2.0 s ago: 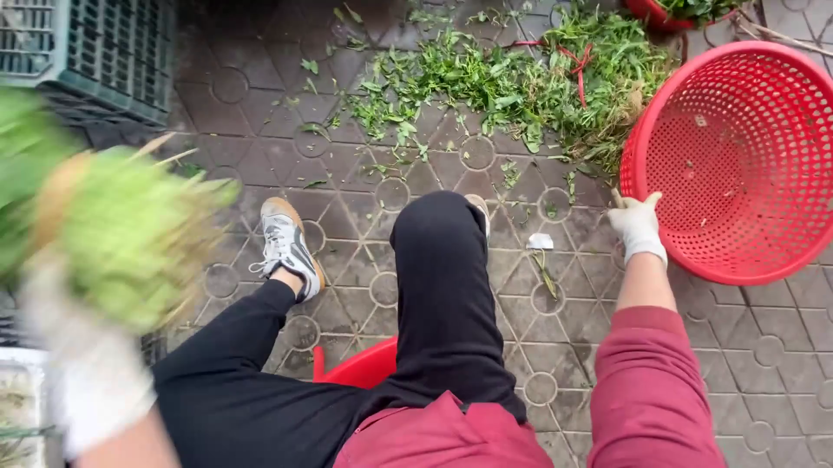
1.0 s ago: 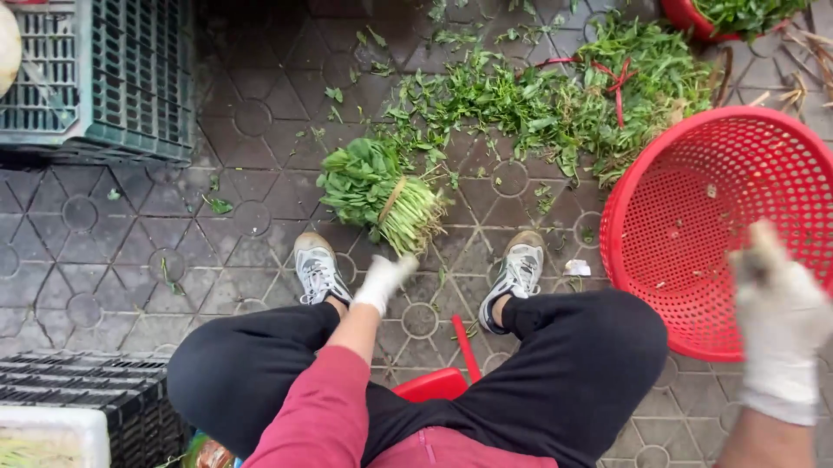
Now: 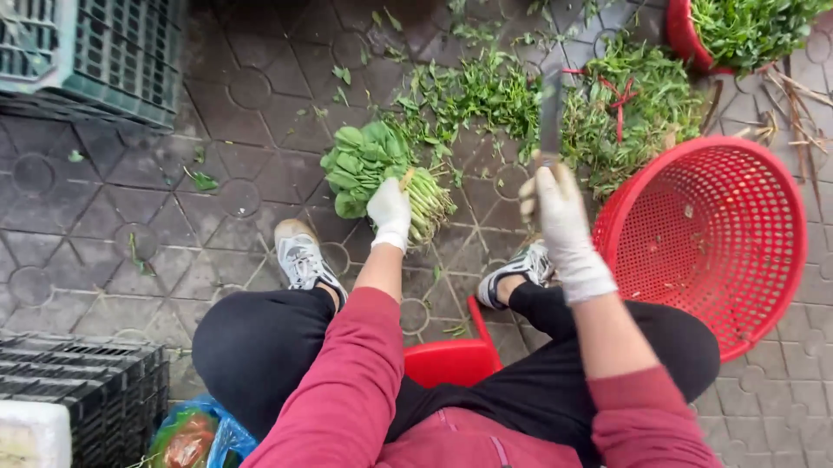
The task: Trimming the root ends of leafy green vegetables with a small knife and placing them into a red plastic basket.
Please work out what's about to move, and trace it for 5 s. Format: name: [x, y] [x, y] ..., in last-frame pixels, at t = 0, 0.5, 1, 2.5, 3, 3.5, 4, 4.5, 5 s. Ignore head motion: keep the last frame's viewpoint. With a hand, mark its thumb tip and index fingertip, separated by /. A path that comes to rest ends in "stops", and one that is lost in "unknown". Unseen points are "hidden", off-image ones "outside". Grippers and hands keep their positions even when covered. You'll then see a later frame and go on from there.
bunch of leafy greens: [384, 179] [388, 191] [391, 196] [394, 194] [390, 191] [395, 200] [395, 200] [395, 200] [386, 181]
small knife: [549, 137] [447, 205] hidden [443, 202] [461, 192] [480, 182] [394, 204] hidden hidden
tan straw tie: [407, 178] [413, 192] [415, 198] [418, 201] [419, 201] [382, 227] [384, 246] [600, 72] [585, 74]
left hand: [408, 193]/[402, 193] [406, 201]/[404, 205] [405, 210]/[406, 213] [411, 209]/[410, 216] [410, 212]/[411, 217] [380, 229]/[381, 228] [359, 203]/[359, 203] [301, 195]/[283, 181] [384, 229]/[352, 242]
right hand: [537, 182]/[533, 169] [450, 221]/[449, 215] [432, 229]/[439, 232] [444, 219]/[448, 220] [425, 226]/[429, 229] [456, 198]/[463, 192] [370, 232]/[375, 204] [514, 90]/[533, 53] [445, 171]/[465, 148]

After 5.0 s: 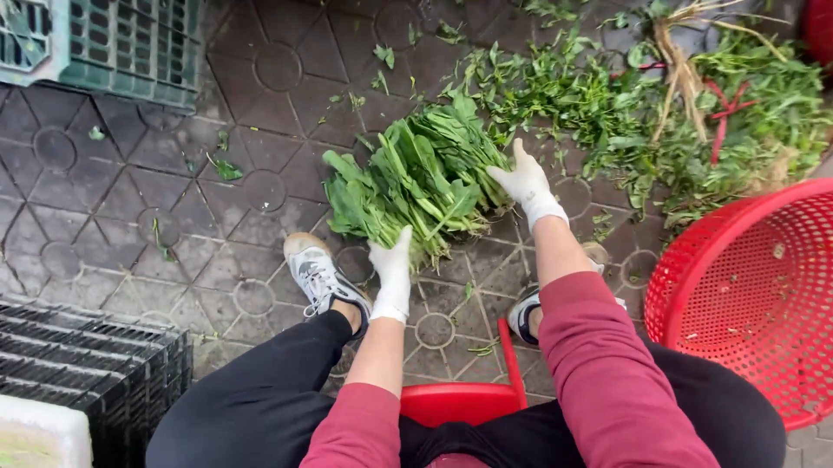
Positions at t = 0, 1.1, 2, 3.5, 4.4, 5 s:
bunch of leafy greens: [416, 178] [436, 207] stops
small knife: hidden [442, 208] [587, 278] [533, 313] [481, 254] [545, 305]
leafy green stalk: hidden hidden [470, 190] [502, 210] [416, 168] [472, 224]
left hand: [410, 232]/[374, 240] [387, 289]/[370, 233] [490, 226]/[490, 215] [504, 242]/[496, 236] [405, 220]/[413, 204] [500, 286]/[489, 286]
right hand: [485, 171]/[512, 143] [451, 224]/[453, 214] [565, 274]/[567, 242] [517, 258]/[526, 248] [452, 216]/[458, 197] [582, 265]/[531, 237]

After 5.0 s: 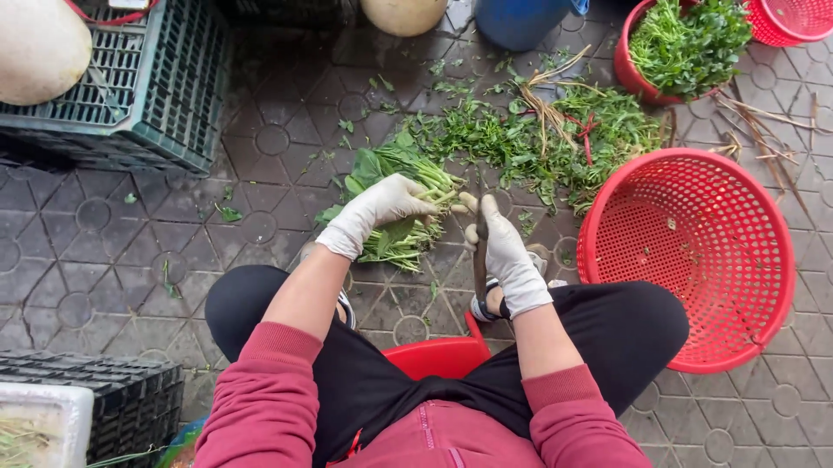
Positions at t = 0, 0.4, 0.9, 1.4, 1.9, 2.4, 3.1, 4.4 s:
small knife: [480, 241] [461, 258] [466, 219] [585, 282] [422, 252] [464, 236] [456, 245] hidden
leafy green stalk: [423, 205] [414, 219] [413, 242] [670, 234] [670, 248] stops
leafy green stalk: hidden hidden hidden hidden hidden [424, 220] [419, 224] [646, 237]
left hand: [438, 214]/[433, 221] [433, 230]/[426, 234] [450, 233]/[449, 236] [419, 171]/[416, 146] [372, 185]/[360, 155] [413, 219]/[417, 202] [447, 210]/[446, 222] [407, 177]/[404, 153]
right hand: [491, 195]/[461, 196] [449, 206]/[441, 205] [440, 208]/[446, 198] [647, 261]/[623, 266] [417, 252]/[415, 245] [436, 222]/[436, 219] [457, 200]/[449, 190] [486, 225]/[495, 218]

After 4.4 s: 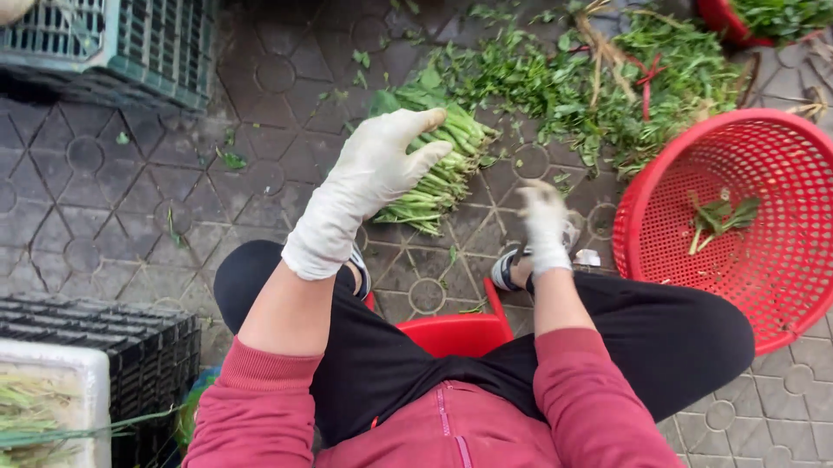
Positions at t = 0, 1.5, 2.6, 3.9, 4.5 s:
small knife: hidden [495, 225] [598, 228] [519, 193] [489, 224]
leafy green stalk: hidden [422, 198] [705, 168] [695, 200] [695, 200]
leafy green stalk: hidden hidden hidden [460, 200] [438, 218]
left hand: [446, 146]/[443, 112] [470, 184]/[472, 196] [465, 153]/[461, 116] [463, 190]/[461, 172] [465, 179]/[465, 185]
right hand: [522, 188]/[533, 180] [495, 176]/[486, 164] [661, 210]/[648, 204] [491, 158]/[478, 167] [490, 175]/[478, 166]

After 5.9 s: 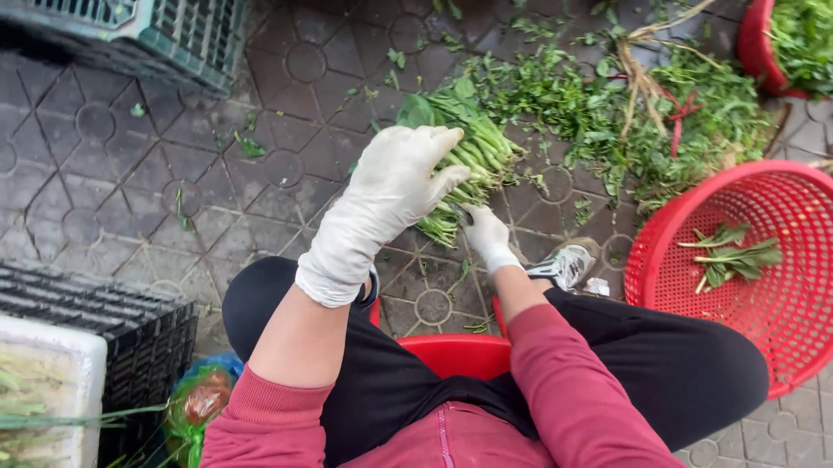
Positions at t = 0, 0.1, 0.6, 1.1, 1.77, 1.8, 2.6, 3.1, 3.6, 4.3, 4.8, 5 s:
small knife: [469, 217] [468, 212] [534, 220] [531, 248] [503, 250] [502, 249] [501, 257] [529, 239] [576, 267] [475, 226] [542, 234] [535, 236]
leafy green stalk: hidden hidden [473, 163] [481, 144] [445, 179] [445, 179] [428, 182] [438, 177] [707, 283] stops
leafy green stalk: hidden hidden hidden hidden hidden hidden hidden hidden hidden hidden [483, 183] [474, 161]
left hand: [469, 169]/[464, 129] [452, 166]/[443, 127] [462, 165]/[460, 143] [488, 182]/[482, 182] [492, 205]/[487, 213] [492, 205]/[487, 213] [495, 209]/[491, 197] [501, 211]/[500, 198] [477, 162]/[475, 112] [467, 176]/[464, 134] [487, 206]/[487, 196] [482, 188]/[479, 193]
right hand: [466, 213]/[467, 204] [463, 214]/[461, 210] [499, 183]/[501, 180] [565, 198]/[535, 176] [518, 198]/[509, 189] [518, 198]/[508, 189] [513, 199]/[506, 202] [529, 191]/[521, 191] [618, 235]/[615, 228] [459, 229]/[468, 221] [524, 201]/[514, 207] [565, 190]/[528, 178]

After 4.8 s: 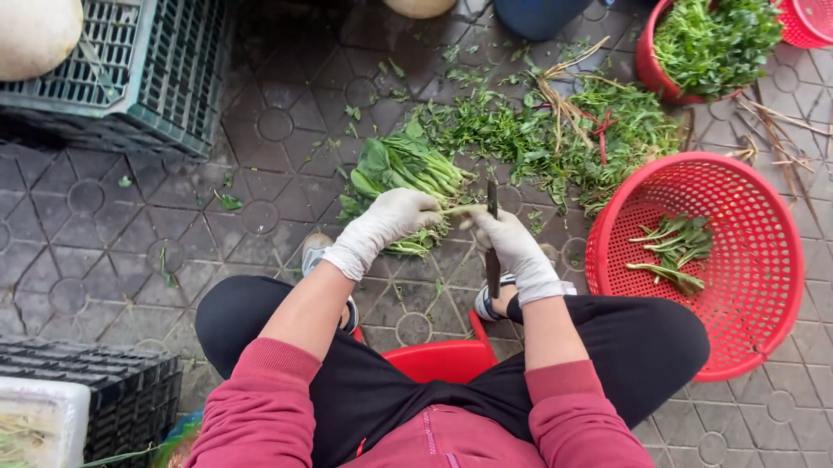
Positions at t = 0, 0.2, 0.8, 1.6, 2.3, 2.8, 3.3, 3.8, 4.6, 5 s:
small knife: [492, 234] [487, 237] [469, 244] [501, 248] [415, 260] [452, 239] [476, 259] [466, 249] [490, 228] [509, 256]
leafy green stalk: [445, 211] [433, 192] [437, 206] [470, 199] [642, 213] stops
leafy green stalk: hidden hidden hidden hidden hidden [419, 235] [436, 193] [448, 198] [431, 210] [477, 201]
left hand: [441, 219]/[441, 211] [432, 202]/[432, 207] [445, 213]/[445, 220] [474, 206]/[470, 190] [399, 186]/[393, 150] [414, 212]/[415, 196] [430, 194]/[424, 195] [453, 199]/[442, 199] [440, 210]/[435, 208] [465, 197]/[466, 186]
right hand: [470, 207]/[464, 215] [501, 192]/[473, 190] [478, 194]/[471, 184] [511, 196]/[509, 194] [406, 258]/[410, 255] [419, 242]/[422, 241] [484, 202]/[467, 195] [473, 196]/[468, 194] [478, 221]/[514, 204] [514, 195]/[518, 190]

